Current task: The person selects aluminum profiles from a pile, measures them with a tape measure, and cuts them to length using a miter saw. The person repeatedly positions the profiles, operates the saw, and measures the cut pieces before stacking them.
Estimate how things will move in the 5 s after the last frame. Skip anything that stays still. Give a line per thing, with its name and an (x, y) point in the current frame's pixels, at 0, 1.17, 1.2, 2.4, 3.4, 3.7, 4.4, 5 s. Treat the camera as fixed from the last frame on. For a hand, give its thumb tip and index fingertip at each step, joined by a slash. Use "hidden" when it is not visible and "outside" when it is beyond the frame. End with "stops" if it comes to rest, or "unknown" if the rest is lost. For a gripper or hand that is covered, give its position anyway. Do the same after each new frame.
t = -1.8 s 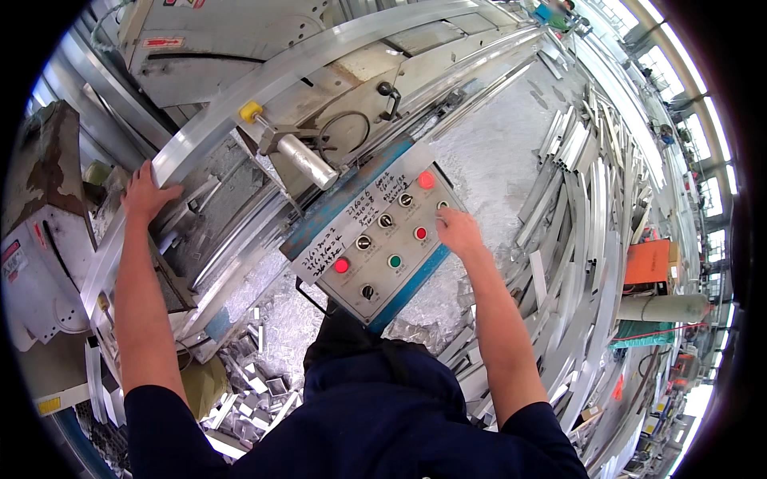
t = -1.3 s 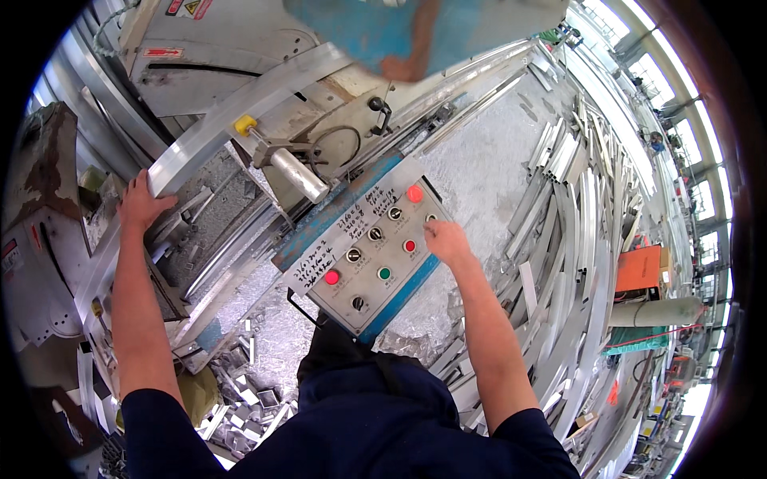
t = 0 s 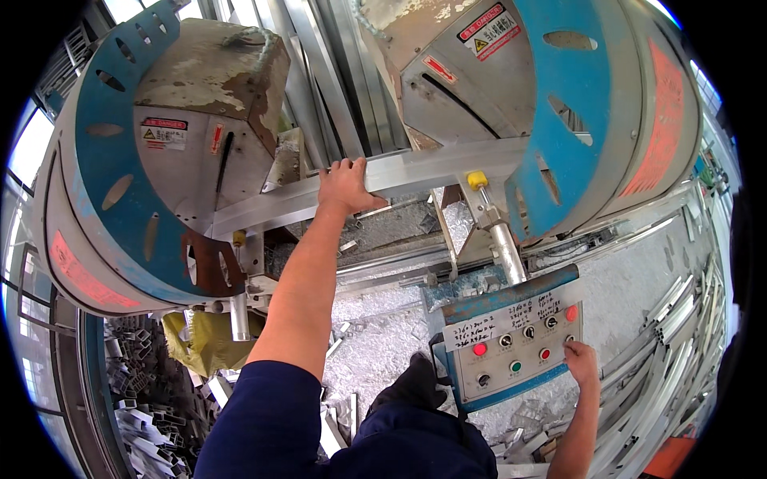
aluminum profile: (366, 180) (380, 166) (380, 166) (377, 177) (381, 165) (384, 167) (373, 177) (365, 181)
left hand: (380, 205)/(362, 164) (359, 195)/(345, 148) (358, 194)/(345, 149) (374, 203)/(358, 161) (354, 193)/(345, 151) (355, 194)/(345, 151) (374, 204)/(360, 161) (381, 205)/(362, 163)
right hand: (568, 350)/(566, 345) (547, 341)/(545, 339) (547, 341)/(545, 339) (560, 345)/(556, 345) (546, 343)/(544, 340) (546, 342)/(544, 339) (563, 349)/(559, 345) (478, 394)/(487, 386)

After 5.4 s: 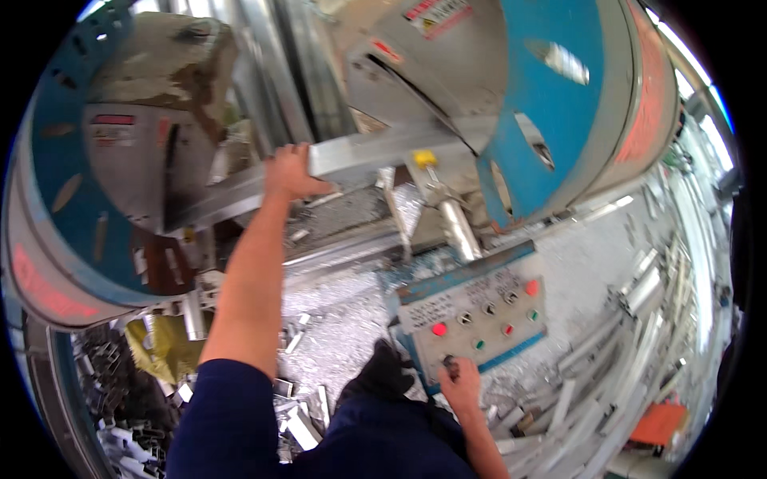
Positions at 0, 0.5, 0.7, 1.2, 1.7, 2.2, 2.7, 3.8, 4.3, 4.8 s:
aluminum profile: (321, 160) (312, 160) (312, 158) (309, 155) (303, 157) (302, 162) (260, 166) (667, 301) (661, 218) (631, 166)
left hand: (326, 190)/(304, 147) (323, 187)/(306, 148) (322, 187)/(305, 143) (317, 184)/(301, 140) (310, 182)/(298, 140) (297, 191)/(299, 144) (233, 204)/(234, 143) (671, 324)/(669, 288) (558, 308)/(549, 299) (534, 335)/(527, 337)
right hand: (442, 370)/(452, 364) (440, 367)/(454, 361) (441, 367)/(453, 362) (438, 368)/(451, 361) (445, 373)/(446, 362) (449, 385)/(450, 377) (467, 381)/(466, 373) (607, 336)/(614, 316) (659, 224)/(666, 223) (640, 185)/(648, 177)

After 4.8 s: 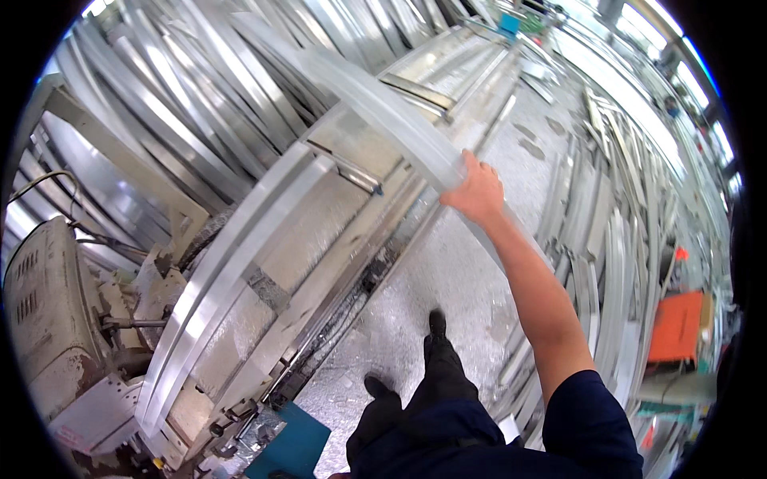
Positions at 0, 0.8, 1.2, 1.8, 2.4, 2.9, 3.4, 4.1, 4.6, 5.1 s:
aluminum profile: (425, 150) (395, 124) (419, 148) (419, 148) (419, 148) (419, 148) (419, 148) (393, 130) (437, 144) (437, 145)
blue and yellow tape measure: hidden hidden hidden (504, 343) (581, 272) (613, 289) (517, 185) (520, 178) (566, 225) (565, 224)
left hand: outside/(357, 477) (411, 428)/(409, 429) (421, 460)/(415, 452) (479, 352)/(481, 358) (549, 242)/(540, 242) (409, 146)/(409, 160) (450, 170)/(445, 180) (439, 163)/(440, 170) (428, 157)/(433, 166) (425, 156)/(431, 166)
right hand: (447, 198)/(466, 156) (475, 195)/(468, 161) (467, 372)/(453, 358) (517, 362)/(504, 321) (576, 288)/(576, 255) (607, 301)/(605, 285) (510, 192)/(512, 189) (516, 185)/(523, 183) (560, 228)/(563, 218) (558, 228)/(561, 214)

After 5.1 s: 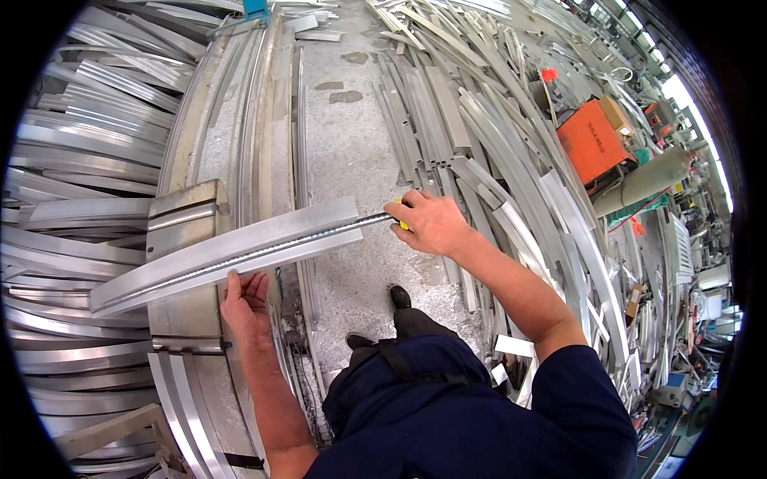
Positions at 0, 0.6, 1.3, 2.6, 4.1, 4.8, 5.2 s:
aluminum profile: (230, 255) (229, 257) (207, 266) (190, 257) outside outside outside
blue and yellow tape measure: (404, 218) (399, 216) (390, 252) (373, 359) outside outside outside
left hand: (230, 273)/(244, 272) (227, 275)/(242, 272) (260, 289)/(273, 285) (346, 360)/(352, 350) outside outside outside
right hand: (399, 229)/(393, 211) (397, 225)/(389, 208) (386, 264)/(378, 247) (243, 253)/(201, 231) outside outside outside

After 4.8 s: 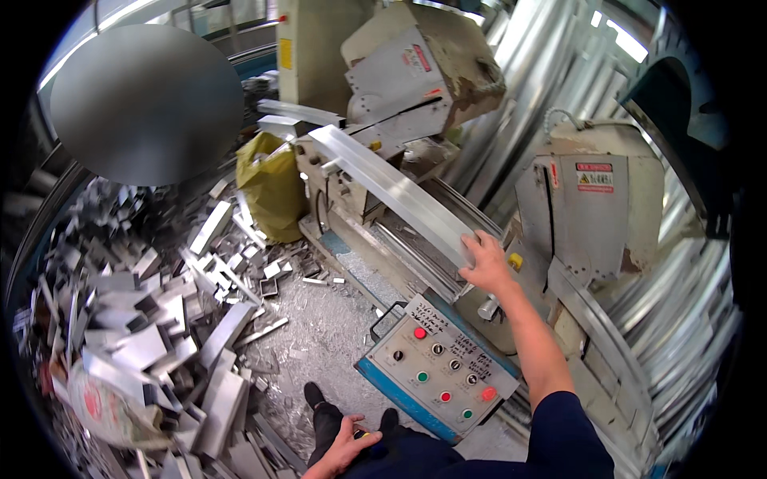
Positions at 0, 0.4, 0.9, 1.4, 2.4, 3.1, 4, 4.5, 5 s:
aluminum profile: (401, 194) (426, 242) (426, 242) (426, 242) (426, 242) (426, 242) (426, 242) (428, 253) (431, 200)
blue and yellow tape measure: (358, 435) (339, 375) (367, 213) (360, 186) (293, 135) (292, 137) (362, 240) (375, 318) (402, 328)
left hand: (382, 435)/(365, 417) (337, 396)/(368, 341) (382, 231)/(385, 221) (397, 198)/(386, 190) (313, 132)/(311, 130) (313, 134)/(310, 131) (391, 244)/(400, 230) (404, 230)/(447, 209) (418, 175)/(448, 166)
right hand: (466, 266)/(468, 234) (342, 374)/(338, 365) (552, 338)/(546, 342) (542, 328)/(549, 335) (472, 282)/(485, 263) (474, 285)/(487, 265) (369, 248)/(393, 250) (395, 315)/(398, 310) (420, 326)/(421, 323)

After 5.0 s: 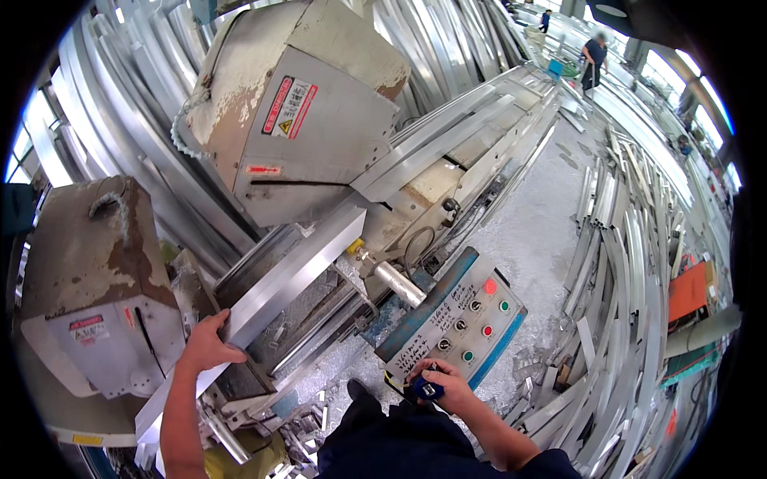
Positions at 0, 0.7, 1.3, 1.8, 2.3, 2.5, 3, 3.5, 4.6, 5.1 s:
aluminum profile: (252, 314) (262, 291) (258, 290) (261, 283) (269, 279) (269, 276) (281, 279) (271, 273) (281, 260) hidden
blue and yellow tape measure: (425, 387) (405, 401) (408, 399) (413, 345) (417, 347) (416, 348) (416, 348) (416, 348) (416, 348) hidden
left hand: (242, 359)/(226, 310) (236, 314)/(244, 300) (255, 308)/(237, 273) (260, 316)/(247, 271) (260, 309)/(260, 265) (265, 310)/(260, 263) (280, 304)/(262, 263) (276, 296)/(256, 256) (277, 298)/(247, 260) unknown
right hand: (428, 372)/(419, 366) (409, 385)/(401, 379) (411, 385)/(404, 376) (405, 360)/(404, 335) (425, 346)/(428, 324) (425, 285)/(426, 263) (368, 221)/(368, 184) (426, 196)/(421, 180) (461, 222)/(458, 210) (467, 228)/(463, 219)

